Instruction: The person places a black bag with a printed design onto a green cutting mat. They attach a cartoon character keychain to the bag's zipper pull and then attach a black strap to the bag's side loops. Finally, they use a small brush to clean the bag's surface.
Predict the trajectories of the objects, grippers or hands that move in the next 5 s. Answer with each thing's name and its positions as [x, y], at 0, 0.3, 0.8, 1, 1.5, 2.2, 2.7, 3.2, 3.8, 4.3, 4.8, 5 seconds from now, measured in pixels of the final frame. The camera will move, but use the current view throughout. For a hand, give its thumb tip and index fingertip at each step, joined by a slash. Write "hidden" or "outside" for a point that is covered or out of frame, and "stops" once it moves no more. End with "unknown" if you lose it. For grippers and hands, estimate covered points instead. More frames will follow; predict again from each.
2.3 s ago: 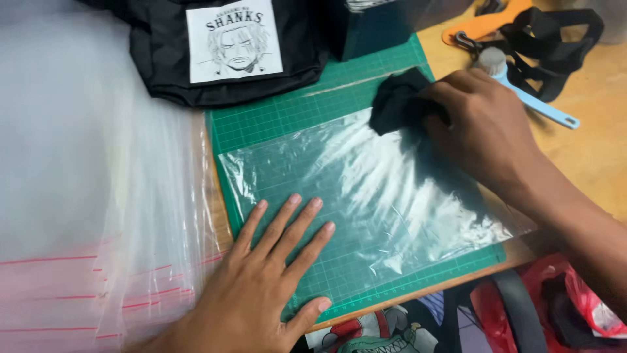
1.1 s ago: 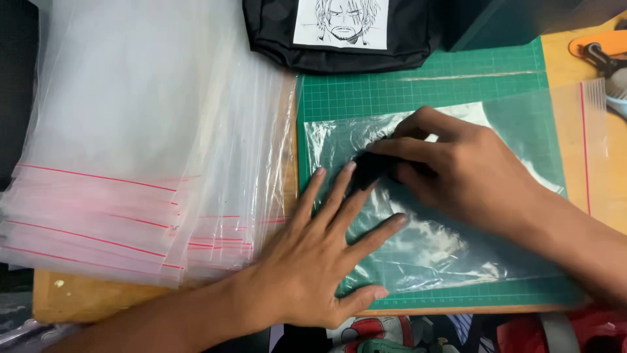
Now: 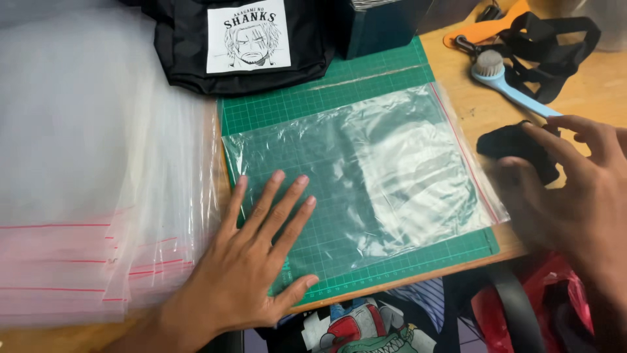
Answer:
black cloth: [514, 147] [516, 155] [520, 172] stops
clear zip bag: [358, 181] [344, 185] [332, 159] [345, 163] [370, 160] [375, 174] [342, 188] [338, 185] [361, 128] stops
black pouch with Shanks print: [247, 37] [247, 37] [247, 37] [247, 37] [247, 37] [247, 37] [247, 37] [247, 37] [247, 37] [262, 54] [387, 221] [375, 221]
left hand: [320, 278]/[315, 198] [273, 250]/[234, 195] [189, 288]/[136, 248] [183, 322]/[131, 271] [329, 309]/[328, 221] [305, 290]/[334, 242] [305, 335]/[305, 253] [302, 332]/[301, 252] [234, 121]/[223, 80] [213, 118]/[201, 76] [413, 299]/[405, 233] [397, 226]/[394, 155]
right hand: [508, 156]/[524, 131] [449, 177]/[453, 144] [379, 183]/[360, 138] [422, 131]/[411, 84] [482, 104]/[463, 85] [490, 126]/[501, 120] [436, 159]/[432, 136] [448, 194]/[429, 137] [465, 99]/[479, 77] outside/[626, 69] [520, 82]/[521, 86] [489, 110]/[497, 83]

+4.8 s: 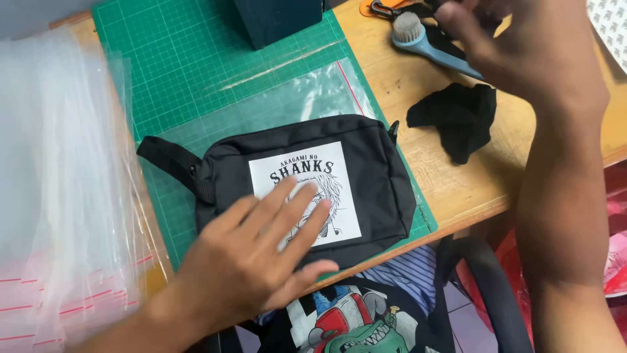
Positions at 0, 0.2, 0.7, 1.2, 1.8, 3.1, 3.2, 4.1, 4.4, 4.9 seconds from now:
black pouch with Shanks print: [304, 194] [304, 196] [301, 198] [300, 200] [300, 190] [294, 186] stops
light blue brush: [437, 54] [437, 54] [436, 47] [428, 48] [373, 164] [443, 57] [441, 58] [440, 42] stops
black strap with clips: [436, 22] [436, 22] [436, 22] [436, 22] [436, 22] [436, 22] [436, 22] outside outside outside
orange plastic scraper: [382, 5] [382, 5] [382, 5] [382, 5] [382, 5] [382, 5] [382, 5] outside outside outside
left hand: [341, 268]/[324, 204] [327, 198]/[310, 125] [319, 182]/[287, 153] [313, 179]/[292, 155] [313, 226]/[297, 145] [301, 276]/[278, 209] [304, 275]/[282, 207] [398, 35]/[384, 4] [425, 19]/outside outside
right hand: [435, 26]/[438, 30] [412, 62]/[415, 32] [440, 57]/[441, 31] [441, 57]/[435, 35] [388, 150]/[365, 145] [462, 76]/[432, 60] [467, 79]/[431, 61] outside outside outside

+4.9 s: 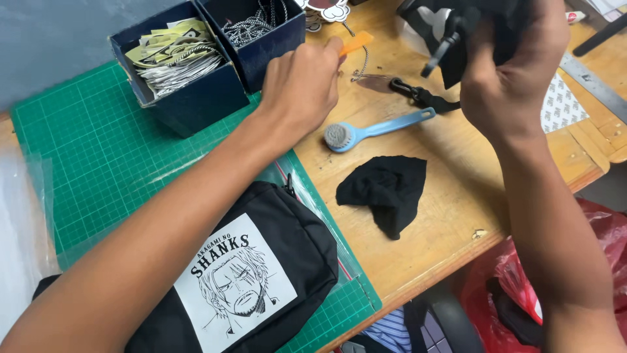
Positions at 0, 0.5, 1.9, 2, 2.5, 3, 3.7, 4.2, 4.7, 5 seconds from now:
black pouch with Shanks print: [233, 284] [233, 284] [237, 291] [237, 292] [243, 288] [245, 285] [225, 261] [227, 241] [233, 239] [234, 240]
black strap with clips: [470, 39] [429, 56] [362, 138] stops
orange plastic scraper: [351, 45] [333, 81] [297, 104] stops
left hand: [333, 68]/[331, 63] [325, 91]/[329, 65] outside/[221, 309] outside/[213, 305] outside/[173, 292] outside/[169, 294] outside/[152, 338] [195, 352]/[180, 351] stops
right hand: [485, 15]/[487, 12] [444, 69]/[445, 58] [324, 200]/[319, 161] [300, 302]/[263, 239] [281, 339]/[223, 273] [274, 341]/[226, 276] outside/[224, 307] [267, 311]/[228, 289] [297, 306]/[247, 293] [309, 299]/[272, 278]

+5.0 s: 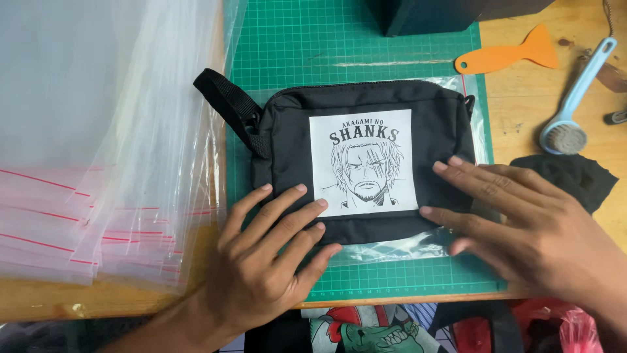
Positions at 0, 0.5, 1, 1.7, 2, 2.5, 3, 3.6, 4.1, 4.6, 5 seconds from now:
cartoon skull and crossbones tag: hidden hidden hidden outside outside outside outside outside [587, 30] [547, 52] [587, 15]
left hand: [340, 242]/[321, 232] [337, 234]/[324, 220] [345, 245]/[329, 219] [593, 46]/outside outside outside outside outside [619, 20]/[598, 26] [597, 71]/[565, 33] outside
right hand: [448, 248]/[428, 212] [456, 214]/[441, 180] [556, 45]/[543, 32] [619, 15]/outside outside outside outside outside outside outside outside

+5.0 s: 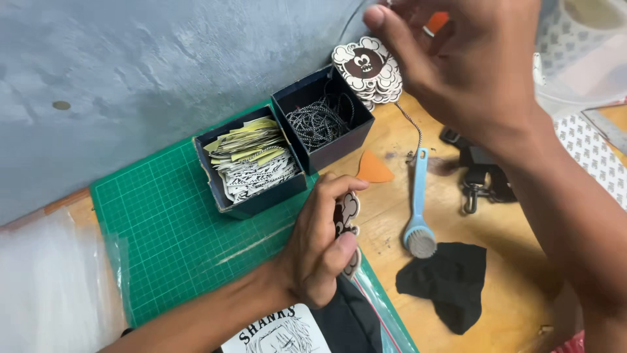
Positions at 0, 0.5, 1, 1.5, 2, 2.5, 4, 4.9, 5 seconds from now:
cartoon skull and crossbones tag: [346, 226] outside outside outside outside outside outside outside outside
black and white twisted string: [355, 15] [279, 326] outside [265, 325] [252, 337] [263, 352] [314, 317] outside outside
left hand: [349, 243]/[363, 187] outside/[275, 339] outside outside outside outside outside/[237, 352] outside outside
right hand: [374, 6]/[401, 26] outside/[296, 337] outside [306, 261]/[318, 268] [291, 309]/[291, 293] outside [333, 265]/[335, 268] outside outside

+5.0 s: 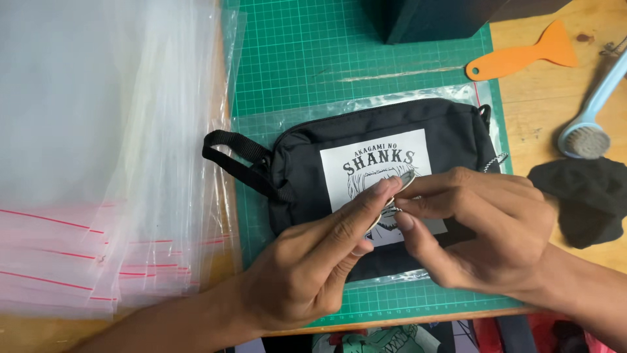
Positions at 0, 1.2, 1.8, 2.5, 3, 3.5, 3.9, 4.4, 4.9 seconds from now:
cartoon skull and crossbones tag: [389, 200] [390, 203] [388, 203] [383, 204] [391, 194] [382, 184] [364, 168] [340, 163] [352, 180]
black and white twisted string: [392, 209] [399, 207] [400, 204] [393, 200] [404, 221] [398, 204] [404, 173] [398, 167] [398, 195]
left hand: [364, 239]/[380, 190] [393, 250]/[387, 190] [377, 244]/[386, 190] [377, 244]/[355, 178] [359, 256]/[368, 229] [366, 238]/[378, 215] [364, 204]/[373, 194] [327, 214]/[400, 218] [398, 262]/[375, 194]
right hand: [404, 208]/[415, 210] [409, 210]/[410, 206] [419, 202]/[414, 203] [391, 207]/[413, 204] [398, 219]/[384, 189] [429, 206]/[428, 200] [453, 170]/[453, 167] [455, 161]/[453, 158] [412, 203]/[408, 195]

